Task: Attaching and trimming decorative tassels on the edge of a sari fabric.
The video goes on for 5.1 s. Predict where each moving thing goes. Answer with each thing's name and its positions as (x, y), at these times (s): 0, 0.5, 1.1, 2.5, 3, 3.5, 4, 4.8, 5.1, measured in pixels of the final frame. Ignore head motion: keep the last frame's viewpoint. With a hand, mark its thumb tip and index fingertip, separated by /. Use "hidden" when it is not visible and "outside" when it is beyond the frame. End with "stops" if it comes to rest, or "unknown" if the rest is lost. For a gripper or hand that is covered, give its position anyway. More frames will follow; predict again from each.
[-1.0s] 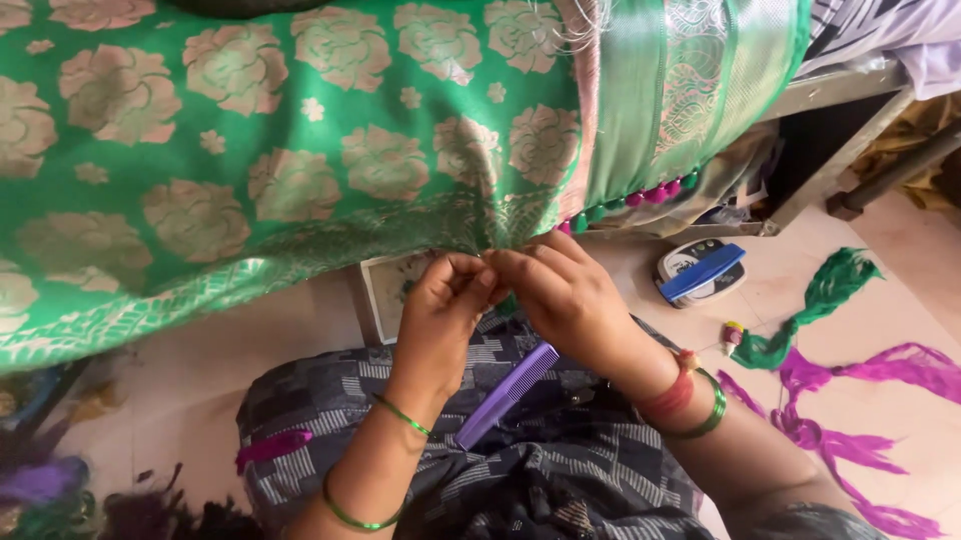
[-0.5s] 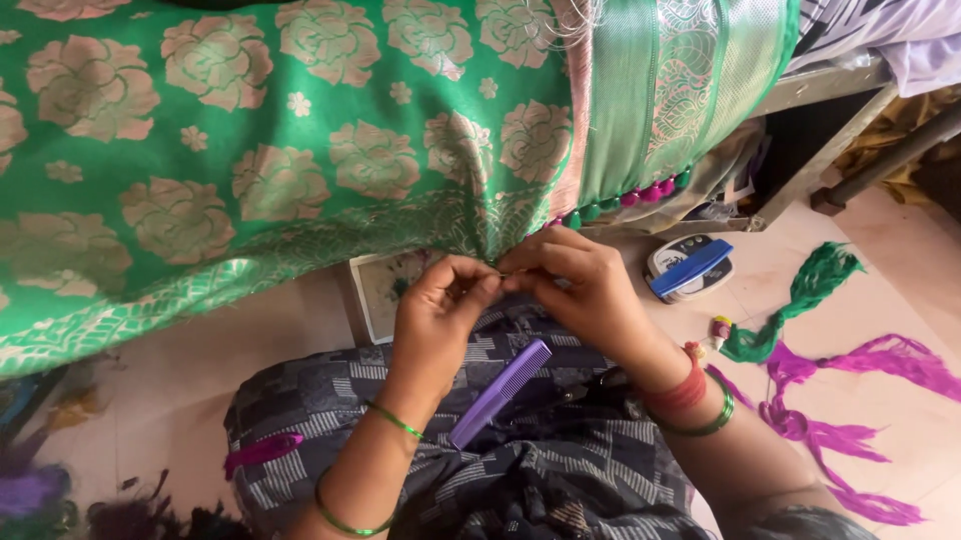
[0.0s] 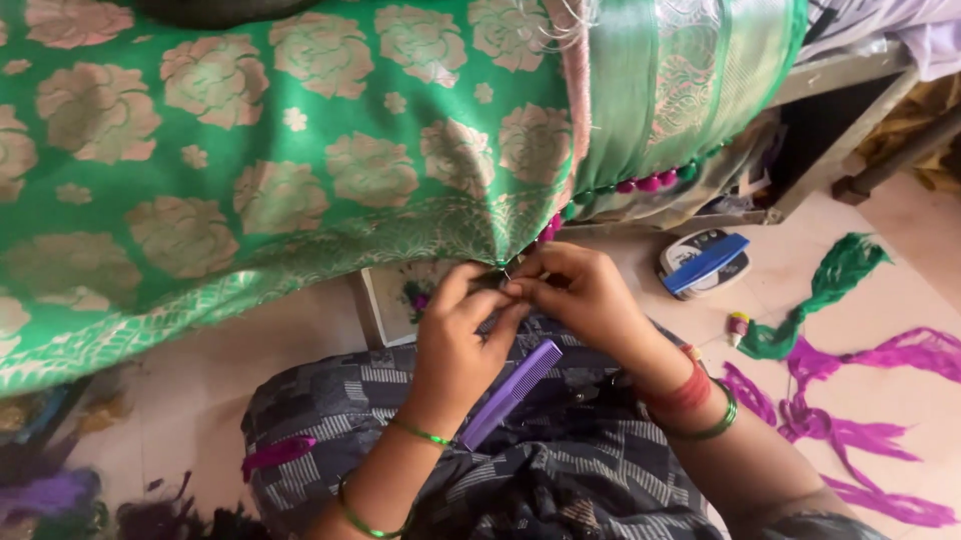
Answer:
black-handled metal scissors: (578, 398) (578, 398) (578, 398) (578, 398) (578, 398) (578, 398) (578, 398) (578, 398) (638, 401)
dark green thread tassel: (497, 288) (504, 316) (505, 304) (497, 319) (506, 304) (498, 282) (503, 291) (481, 280) (482, 261)
left hand: (520, 312)/(513, 300) (479, 288)/(484, 273) (509, 276)/(504, 267) (514, 286)/(511, 279) (478, 260)/(470, 266) (472, 266)/(474, 248) (506, 286)/(503, 281) (472, 264)/(470, 258) (477, 260)/(473, 264)
right hand: (516, 289)/(517, 285) (528, 282)/(526, 273) (525, 297)/(517, 277) (527, 290)/(521, 274) (546, 278)/(550, 275) (531, 298)/(532, 293) (529, 332)/(518, 323) (680, 419)/(659, 405) (695, 435)/(680, 423)

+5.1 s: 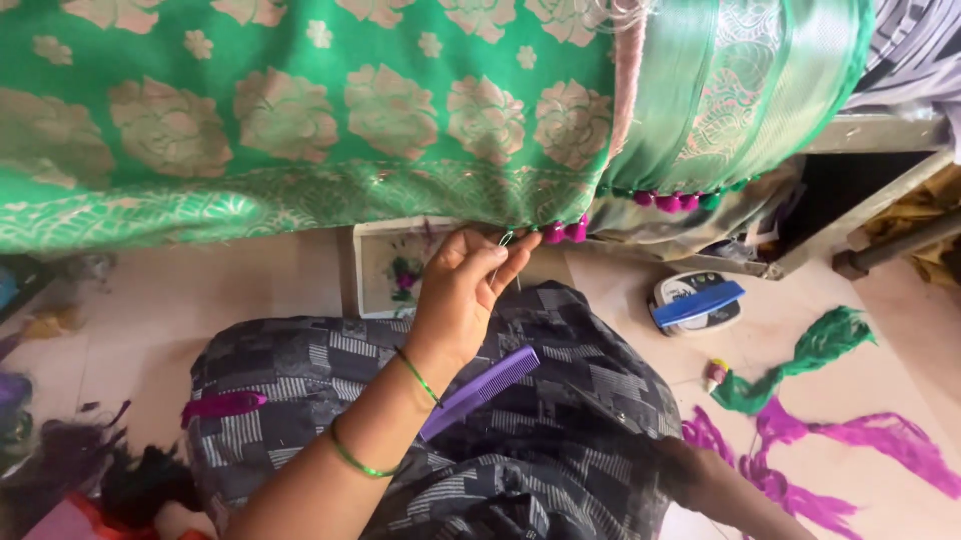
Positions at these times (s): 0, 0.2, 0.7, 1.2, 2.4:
black-handled metal scissors: (631, 426) (632, 392) (612, 355) (679, 343) (535, 307)
dark green thread tassel: (503, 252) (503, 254) (499, 261) (509, 275) (474, 303)
left hand: (498, 250)/(493, 253) (491, 253)/(483, 260) (483, 262)/(477, 270) (525, 240)/(528, 231) (481, 280)/(491, 283)
right hand: (669, 477)/(656, 462) (654, 478)/(660, 467) (638, 415)/(646, 405) (688, 412)/(716, 382) (627, 372)/(648, 332)

